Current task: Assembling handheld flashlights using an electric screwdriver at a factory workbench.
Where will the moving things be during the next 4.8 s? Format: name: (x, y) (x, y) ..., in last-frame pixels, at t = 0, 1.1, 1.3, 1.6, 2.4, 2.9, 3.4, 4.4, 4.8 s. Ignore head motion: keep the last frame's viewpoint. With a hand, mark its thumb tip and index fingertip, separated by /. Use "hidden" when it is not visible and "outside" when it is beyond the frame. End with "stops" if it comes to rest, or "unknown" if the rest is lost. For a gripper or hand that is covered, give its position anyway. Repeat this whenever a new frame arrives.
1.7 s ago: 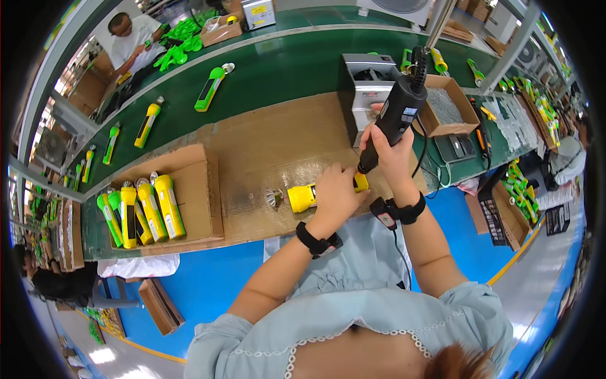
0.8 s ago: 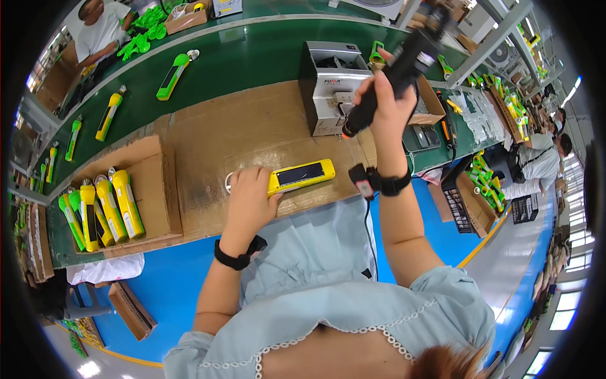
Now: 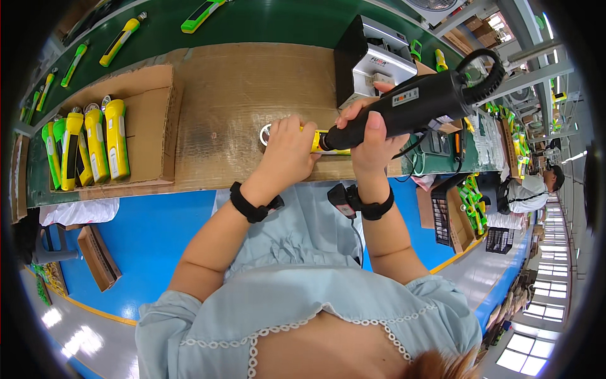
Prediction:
black electric screwdriver: (402, 109) (446, 59) (436, 55) (441, 97) (392, 85) (364, 70) (357, 63) (428, 108) (411, 108)
yellow flashlight with solar panel: (317, 141) (340, 151) (341, 153) (339, 155) (327, 150) (335, 147) (329, 142) (353, 149) (352, 149)
left hand: (314, 153)/(316, 128) (289, 153)/(306, 127) (289, 153)/(307, 126) (291, 154)/(309, 126) (295, 154)/(307, 126) (297, 156)/(304, 129) (293, 151)/(299, 123) (300, 158)/(308, 131) (297, 160)/(307, 132)
right hand: (367, 112)/(377, 81) (433, 46)/(439, 50) (424, 44)/(430, 46) (428, 86)/(430, 62) (358, 79)/(384, 71) (327, 82)/(351, 68) (323, 74)/(347, 58) (404, 101)/(421, 88) (371, 110)/(404, 93)

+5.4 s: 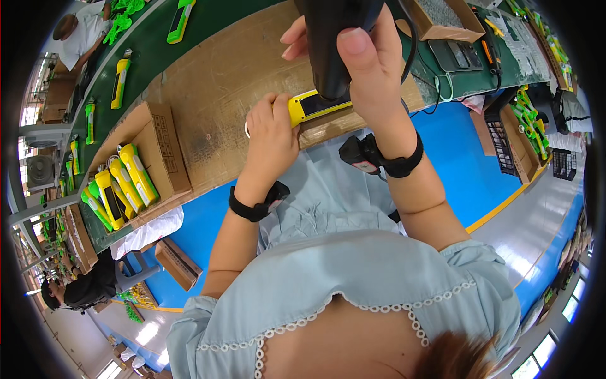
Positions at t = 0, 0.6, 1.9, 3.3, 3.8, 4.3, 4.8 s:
black electric screwdriver: (336, 33) (331, 20) (425, 30) (456, 43) (451, 88) (443, 10) outside
yellow flashlight with solar panel: (309, 105) (306, 108) (295, 113) outside stops
green flashlight with solar panel: (181, 20) (181, 20) (181, 20) (170, 31) (229, 41) (230, 92) (301, 114)
yellow flashlight with solar panel: (119, 83) (119, 83) (119, 83) (149, 47) (194, 76) (197, 125) (197, 125)
left hand: (293, 126)/(290, 95) (298, 125)/(291, 93) (259, 140)/(258, 110) (171, 35)/(152, 48) (238, 60)/(214, 67) (255, 118)/(238, 93) (316, 133)/(304, 103)
right hand: (342, 34)/outside (372, 35)/(278, 17) (416, 36)/(428, 2) (468, 52)/(446, 20) (423, 91)/(444, 57) (395, 18)/outside outside

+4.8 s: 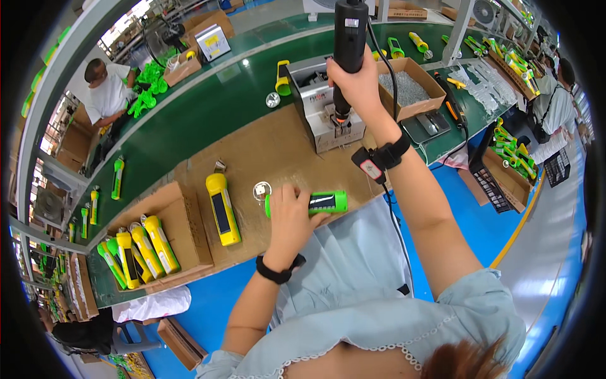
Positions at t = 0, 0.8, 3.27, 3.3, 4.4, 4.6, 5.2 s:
black electric screwdriver: (348, 47) (348, 62) (392, 103) (396, 108) (378, 136) (402, 117) (360, 76)
green flashlight with solar panel: (307, 203) (305, 193) (304, 190) (303, 191) (304, 194) (300, 194) (302, 189)
left hand: (320, 217)/(309, 192) (332, 201)/(313, 183) (337, 194)/(329, 175) (338, 195)/(331, 175) (344, 195)/(336, 177) (342, 197)/(337, 177) (348, 198)/(337, 176)
right hand: (327, 66)/(339, 54) (328, 67)/(340, 54) (356, 117)/(364, 83) (359, 125)/(368, 89) (348, 151)/(358, 123) (364, 125)/(376, 89) (338, 73)/(353, 62)

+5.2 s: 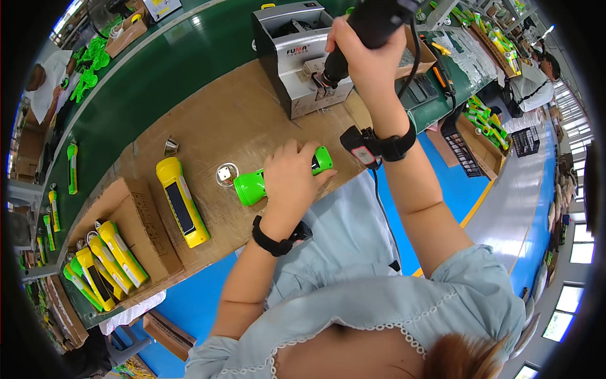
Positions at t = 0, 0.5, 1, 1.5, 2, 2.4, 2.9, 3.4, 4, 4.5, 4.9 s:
black electric screwdriver: (367, 30) (425, 32) (405, 55) (385, 71) (368, 68) (355, 70) (431, 69) (376, 10) (371, 122) (349, 120) (332, 113)
left hand: (330, 174)/(317, 149) (329, 172)/(317, 150) (327, 171)/(318, 151) (327, 171)/(318, 150) (327, 172)/(316, 151) (326, 171)/(315, 149) (327, 171)/(316, 148) (274, 199)/(256, 172) (292, 180)/(278, 157) (295, 183)/(280, 157) (289, 182)/(277, 156)
right hand: (338, 22)/(359, 11) (383, 27)/(380, 14) (366, 60)/(372, 24) (333, 95)/(349, 68) (326, 92)/(335, 55) (322, 97)/(324, 65) (386, 66)/(404, 22) (341, 16)/outside (320, 137)/(335, 72) (295, 137)/(311, 84) (278, 142)/(291, 97)

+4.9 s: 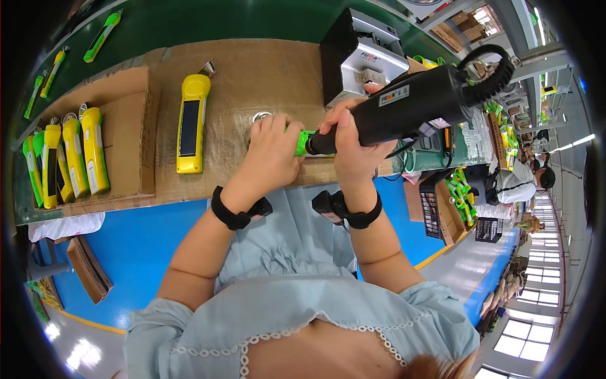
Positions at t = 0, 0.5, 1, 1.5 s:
black electric screwdriver: (393, 111) (474, 111) (434, 59) (417, 101)
green flashlight with solar panel: (301, 143) (318, 144) (314, 146) (311, 147)
left hand: (299, 157)/(303, 128) (293, 159)/(301, 128) (280, 160)/(291, 128) (283, 158)/(292, 130)
right hand: (340, 109)/(368, 83) (452, 85)/(471, 79) (413, 50)/(431, 48) (378, 93)/(384, 81)

